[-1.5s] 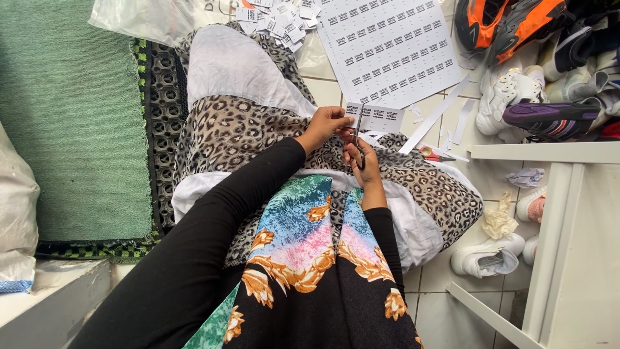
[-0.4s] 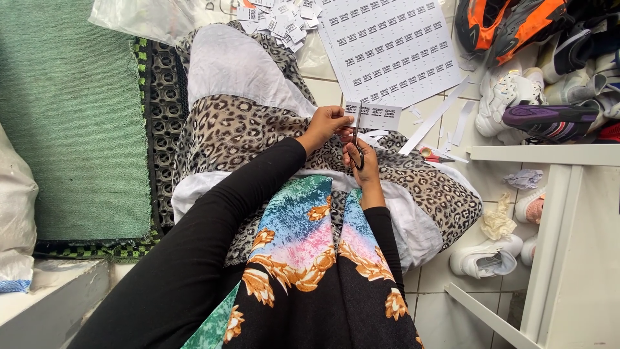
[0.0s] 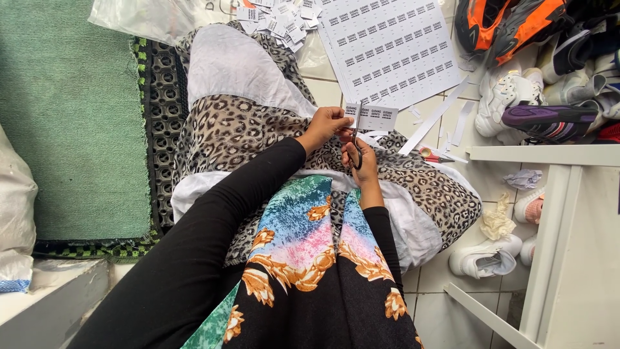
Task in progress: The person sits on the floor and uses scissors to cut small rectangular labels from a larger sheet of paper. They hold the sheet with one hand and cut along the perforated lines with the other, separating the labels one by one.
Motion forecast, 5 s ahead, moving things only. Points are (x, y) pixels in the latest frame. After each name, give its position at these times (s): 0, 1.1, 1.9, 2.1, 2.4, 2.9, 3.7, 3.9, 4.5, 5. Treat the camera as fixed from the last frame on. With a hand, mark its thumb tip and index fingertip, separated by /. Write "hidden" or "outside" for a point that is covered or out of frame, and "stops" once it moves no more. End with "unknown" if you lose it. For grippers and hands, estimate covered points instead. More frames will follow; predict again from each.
black-handled scissors: (356, 137) (357, 137) (376, 136) (383, 138) (383, 139) (404, 143) (433, 132) (406, 144) (374, 153) (396, 144)
strip of printed labels: (372, 117) (373, 127) (359, 125) (359, 125) (362, 128) (375, 121) (392, 111) (372, 118) (361, 122) (367, 133)
small white paper label: hidden (353, 122) (297, 33) hidden hidden hidden hidden hidden hidden hidden
left hand: (352, 119)/(350, 121) (355, 128)/(351, 128) (309, 36)/(284, 41) (340, 92)/(330, 72) (341, 132)/(346, 118) (348, 128)/(362, 108) (373, 113)/(376, 102) (356, 115)/(358, 113) (346, 115)/(346, 120) (351, 129)/(353, 125)
right hand: (347, 141)/(344, 140) (350, 136)/(346, 142) (366, 136)/(361, 136) (375, 134)/(370, 136) (372, 137)/(370, 137) (384, 134)/(394, 134) (408, 129)/(424, 122) (380, 142)/(392, 141) (368, 142)/(370, 143) (379, 143)/(386, 138)

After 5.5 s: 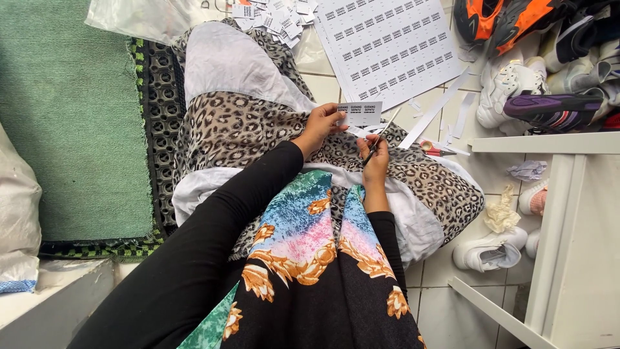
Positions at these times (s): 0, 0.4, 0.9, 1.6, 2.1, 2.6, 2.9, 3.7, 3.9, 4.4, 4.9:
black-handled scissors: (380, 138) (388, 140) (359, 141) (352, 139) stops
right hand: (361, 137)/(369, 136) (370, 138)/(377, 135) (342, 146)/(347, 144) (340, 146)/(340, 143) (344, 144)/(343, 140) stops

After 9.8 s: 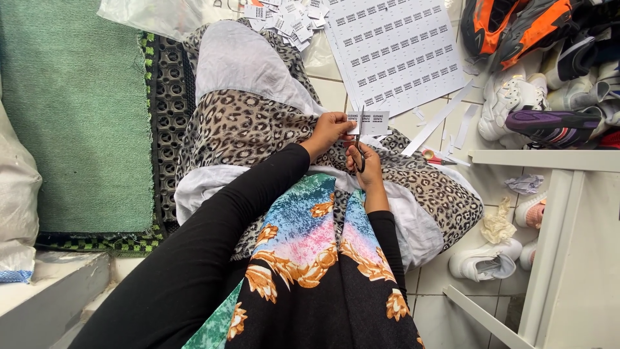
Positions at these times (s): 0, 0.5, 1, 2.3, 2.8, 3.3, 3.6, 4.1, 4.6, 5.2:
black-handled scissors: (358, 141) (358, 140) (358, 140) (374, 141) (378, 144) (374, 144) (372, 143) (365, 143) stops
strip of printed labels: (368, 122) (367, 123) (368, 126) (362, 127) (363, 131) (361, 110) (360, 116) stops
small white paper label: hidden (352, 122) (353, 125) (305, 30) hidden hidden hidden hidden hidden hidden
left hand: (355, 123)/(350, 125) (355, 124)/(351, 125) (355, 127)/(353, 128) (332, 57)/(309, 37) (348, 138)/(355, 119) (353, 125)/(354, 98) (351, 127)/(357, 98) (354, 121)/(354, 96) (357, 120)/(355, 105) (362, 125)/(358, 113)
right hand: (349, 144)/(348, 145) (348, 144)/(348, 147) (348, 143)/(348, 146) (365, 139)/(360, 139) (367, 141)/(365, 143) (359, 143)/(360, 143) (357, 143)/(358, 144) (352, 144)/(352, 144) stops

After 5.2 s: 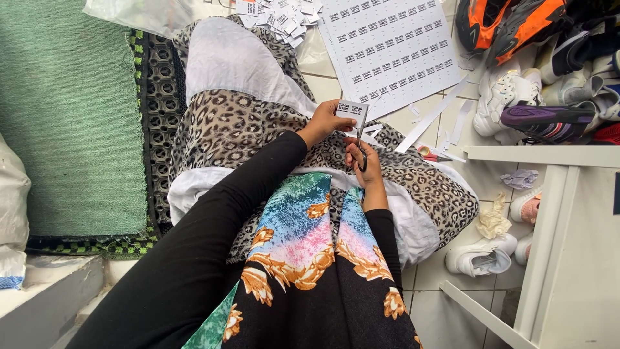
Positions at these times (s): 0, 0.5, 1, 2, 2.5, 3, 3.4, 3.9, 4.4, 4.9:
left hand: (357, 123)/(354, 111) (358, 123)/(353, 112) (358, 122)/(353, 110) (358, 128)/(353, 117) (357, 132)/(354, 120) (357, 133)/(356, 121) (347, 114)/(353, 107) (348, 111)/(349, 104) (354, 121)/(352, 113) (354, 123)/(353, 115)

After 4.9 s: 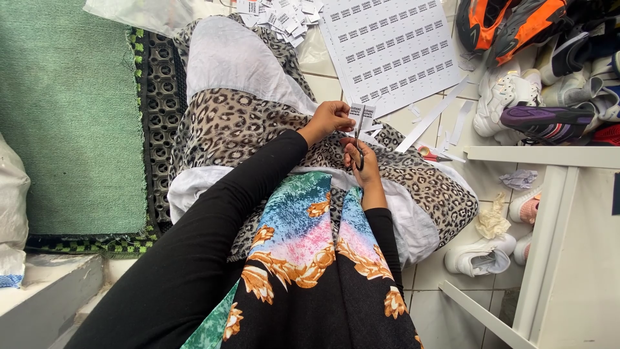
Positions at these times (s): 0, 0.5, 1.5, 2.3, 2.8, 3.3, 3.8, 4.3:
black-handled scissors: (356, 139) (357, 139) (357, 138) (358, 137) (384, 141) (392, 144) (380, 141) (385, 128)
strip of printed labels: (362, 115) (362, 115) (362, 117) (363, 121) (361, 128) (356, 107) outside hidden
left hand: (354, 123)/(353, 114) (355, 123)/(352, 115) (354, 120)/(352, 121) (356, 124)/(352, 125) (355, 130)/(354, 130) (352, 112)/(352, 108) (277, 1)/outside (345, 91)/(330, 75)
right hand: (347, 143)/(345, 140) (347, 143)/(345, 141) (346, 141)/(345, 143) (346, 139)/(346, 145) (371, 140)/(366, 137) (373, 143)/(373, 141) (363, 142)/(365, 140) (370, 122)/(374, 129)

